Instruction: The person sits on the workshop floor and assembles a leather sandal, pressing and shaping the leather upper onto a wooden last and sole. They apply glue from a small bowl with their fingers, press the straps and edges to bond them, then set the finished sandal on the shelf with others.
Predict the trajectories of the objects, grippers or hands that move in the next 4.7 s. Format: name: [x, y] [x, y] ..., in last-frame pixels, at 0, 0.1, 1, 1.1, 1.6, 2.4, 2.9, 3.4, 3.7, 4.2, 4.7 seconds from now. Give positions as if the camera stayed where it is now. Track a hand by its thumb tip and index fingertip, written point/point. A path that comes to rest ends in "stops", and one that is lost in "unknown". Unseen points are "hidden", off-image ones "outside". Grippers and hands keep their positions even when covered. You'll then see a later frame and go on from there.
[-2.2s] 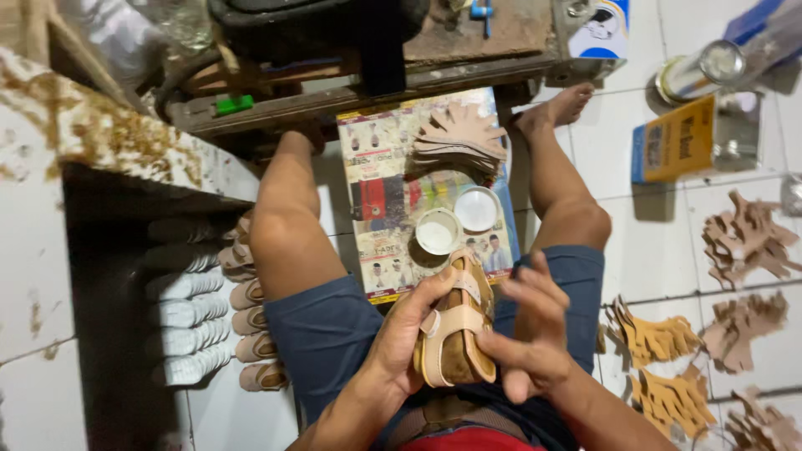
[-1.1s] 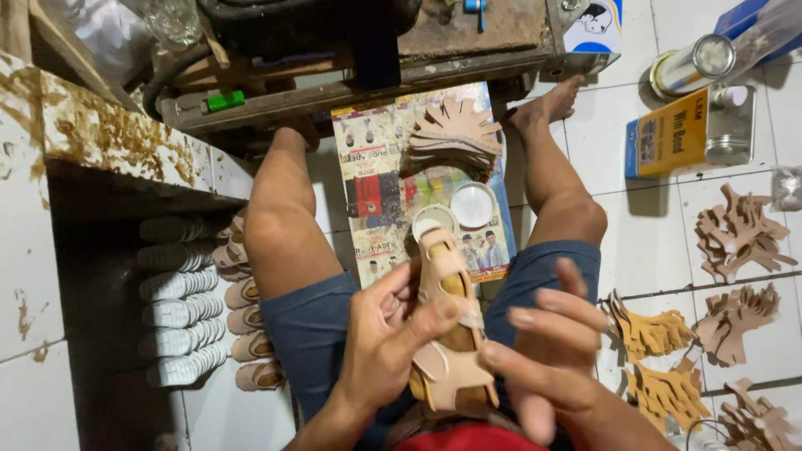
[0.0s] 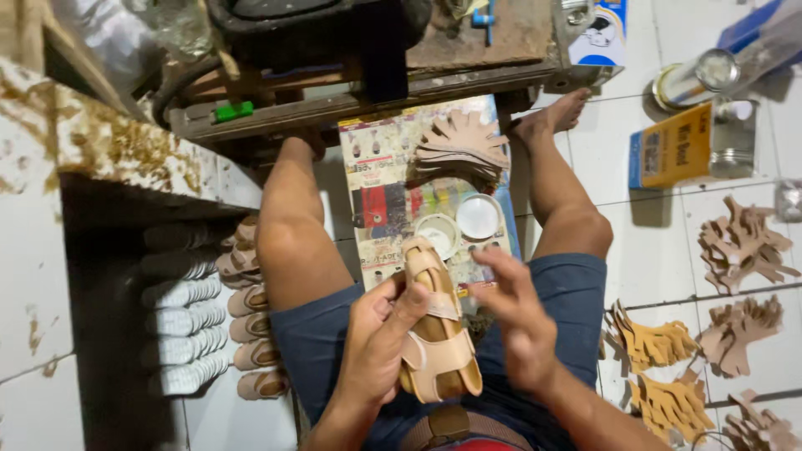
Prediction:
beige strap sandal on wooden last: [437, 323] [448, 326] [454, 340] [453, 341] [462, 355] [473, 367] [477, 361] [476, 355] [487, 363] stops
left hand: [416, 289]/[437, 280] [431, 291]/[451, 279] [456, 317]/[463, 292] [454, 314]/[462, 290] [469, 337]/[474, 305] [488, 377]/[479, 301] [505, 405]/[474, 297] [501, 425]/[468, 295] [491, 408]/[478, 310] [464, 378]/[471, 334] [458, 383]/[482, 341]
right hand: [507, 322]/[472, 293] [519, 372]/[467, 321] [527, 395]/[478, 320] [531, 393]/[479, 320] [555, 388]/[493, 329] [544, 383]/[494, 322] [590, 389]/[519, 330] [582, 417]/[515, 353] [576, 410]/[511, 347] [615, 413]/[532, 355] [625, 431]/[529, 372]

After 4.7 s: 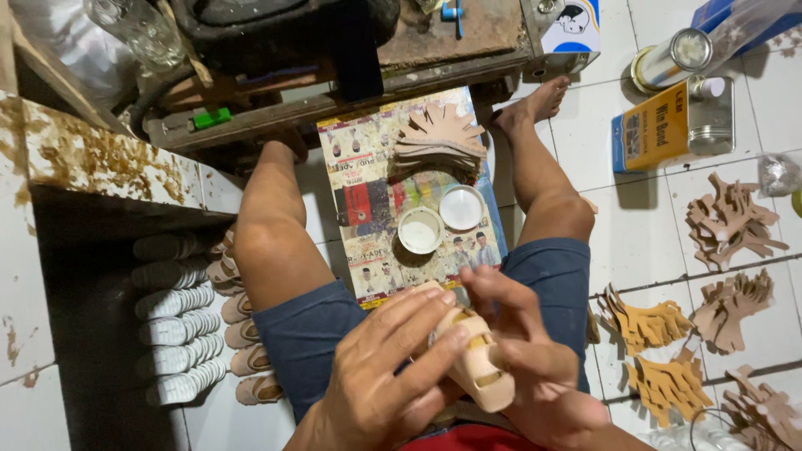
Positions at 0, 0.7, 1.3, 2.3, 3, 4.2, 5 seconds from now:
beige strap sandal on wooden last: [469, 350] [465, 350] [383, 310] [430, 332] [424, 332] [353, 303] outside
left hand: [443, 370]/[461, 325] [437, 370]/[455, 325] [367, 308]/[385, 272] [391, 270]/[443, 283] [391, 269]/[439, 286] [292, 270]/[367, 239] outside
right hand: [606, 403]/[509, 352] [600, 431]/[514, 358] [445, 260]/[435, 250] [468, 352]/[435, 279] [456, 369]/[431, 277] [436, 396]/[449, 286] outside

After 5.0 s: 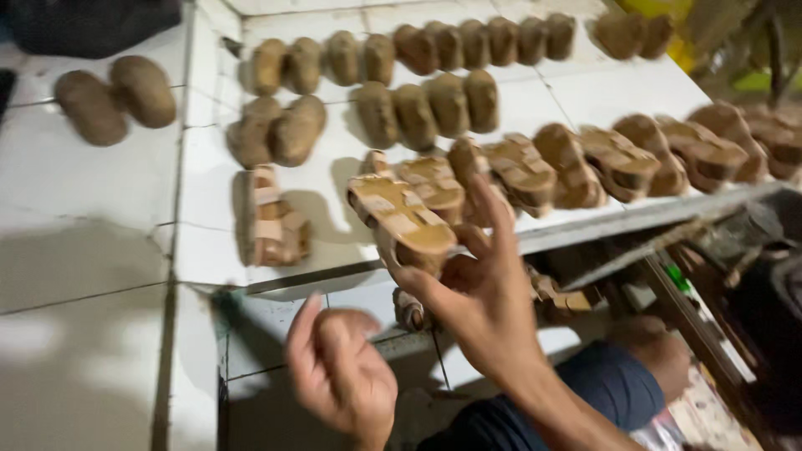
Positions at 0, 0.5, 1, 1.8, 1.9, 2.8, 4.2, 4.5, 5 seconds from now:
beige strap sandal on wooden last: [401, 223] [309, 212] [309, 212] hidden hidden hidden hidden hidden hidden
beige strap sandal on wooden last: [510, 278] [510, 278] [510, 278] [510, 278] [513, 277] [614, 365] outside outside outside
left hand: [337, 333]/[311, 303] [378, 418]/[397, 425] [486, 391]/[488, 375] [533, 264]/[496, 242] [543, 268]/[507, 251] [584, 328]/[604, 360] outside outside outside
right hand: [409, 280]/[477, 182] [336, 260]/[393, 173] [498, 327]/[547, 277] outside outside outside outside outside outside

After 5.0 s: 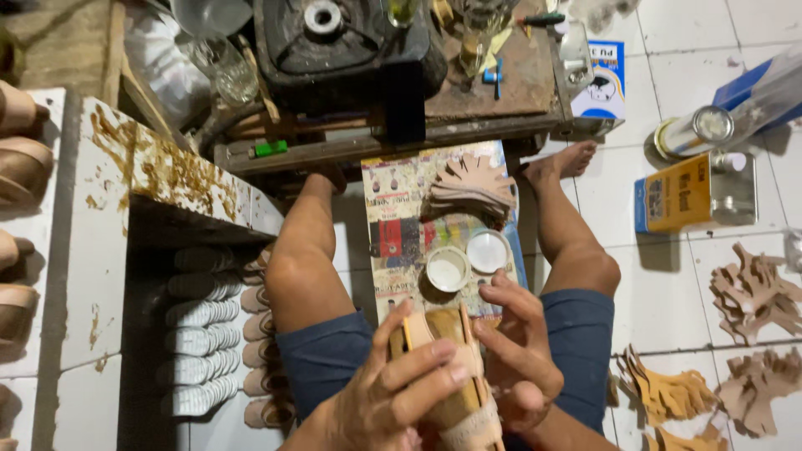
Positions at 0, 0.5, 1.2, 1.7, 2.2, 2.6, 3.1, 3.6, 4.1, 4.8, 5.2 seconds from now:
beige strap sandal on wooden last: [449, 378] [448, 381] [449, 376] [450, 379] [451, 379] [453, 374] [455, 357] [454, 342] [389, 338] [450, 343] [464, 350]
left hand: [443, 435]/[449, 384] [474, 449]/[461, 394] [474, 414]/[468, 431] [464, 408]/[457, 417] [468, 401]/[463, 410] [461, 389]/[462, 391] [473, 381]/[455, 346] [461, 365]/[452, 326] [417, 354]/[371, 312] [461, 355]/[441, 307] [465, 375]/[452, 299]
right hand: [541, 396]/[475, 330] outside/[498, 405] [548, 446]/[480, 384] [542, 450]/[477, 377] outside/[480, 381] [518, 412]/[464, 362] [544, 441]/[484, 365] [542, 418]/[481, 346] [441, 301]/[447, 267] [535, 402]/[474, 347] [532, 386]/[479, 330]

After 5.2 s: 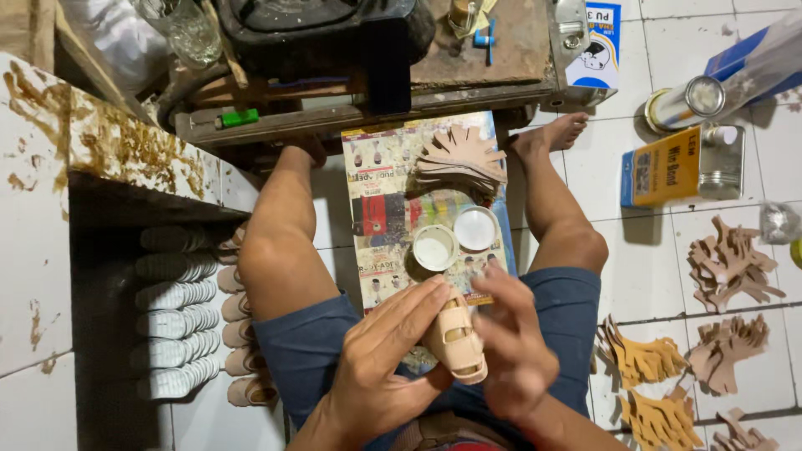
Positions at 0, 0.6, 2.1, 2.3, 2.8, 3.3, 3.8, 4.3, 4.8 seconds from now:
beige strap sandal on wooden last: [454, 335] [453, 337] [455, 338] [456, 335] [448, 325] [451, 335] [448, 329] [452, 348] [457, 356]
left hand: [455, 360]/[443, 286] [469, 391]/[453, 283] [456, 317]/[466, 298] [453, 311]/[465, 296] [446, 297]/[461, 290] [444, 291]/[471, 302] [430, 284]/[467, 292] [460, 346]/[460, 299] [459, 349]/[467, 314]
right hand: [524, 372]/[470, 315] [521, 371]/[483, 319] [533, 418]/[474, 351] [538, 403]/[480, 344] [540, 436]/[485, 357] outside/[482, 381] outside/[484, 381] outside/[500, 382] outside/[490, 366]

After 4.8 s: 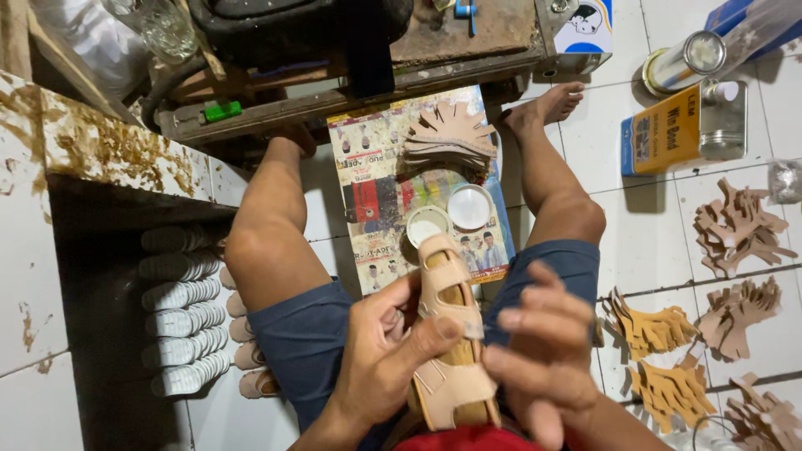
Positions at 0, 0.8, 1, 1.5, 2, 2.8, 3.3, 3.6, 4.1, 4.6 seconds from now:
beige strap sandal on wooden last: [451, 333] [414, 328] [399, 327] [422, 325] [447, 342] [461, 355] [467, 339] [467, 342] [477, 343] [473, 351]
left hand: [451, 325]/[460, 291] [403, 316]/[423, 288] [382, 307]/[400, 288] [405, 304]/[427, 281] [445, 333]/[456, 296] [473, 380]/[470, 292] [482, 400]/[459, 279] [479, 397]/[453, 280] [468, 384]/[465, 287] [438, 369]/[464, 298]
right hand: [556, 426]/[486, 341] [487, 291]/[456, 277] [425, 256]/[431, 225] [505, 311]/[460, 285] [528, 377]/[467, 315] [557, 377]/[493, 317] [565, 384]/[498, 322] [565, 401]/[501, 328] [585, 424]/[511, 348] [596, 437]/[519, 347]

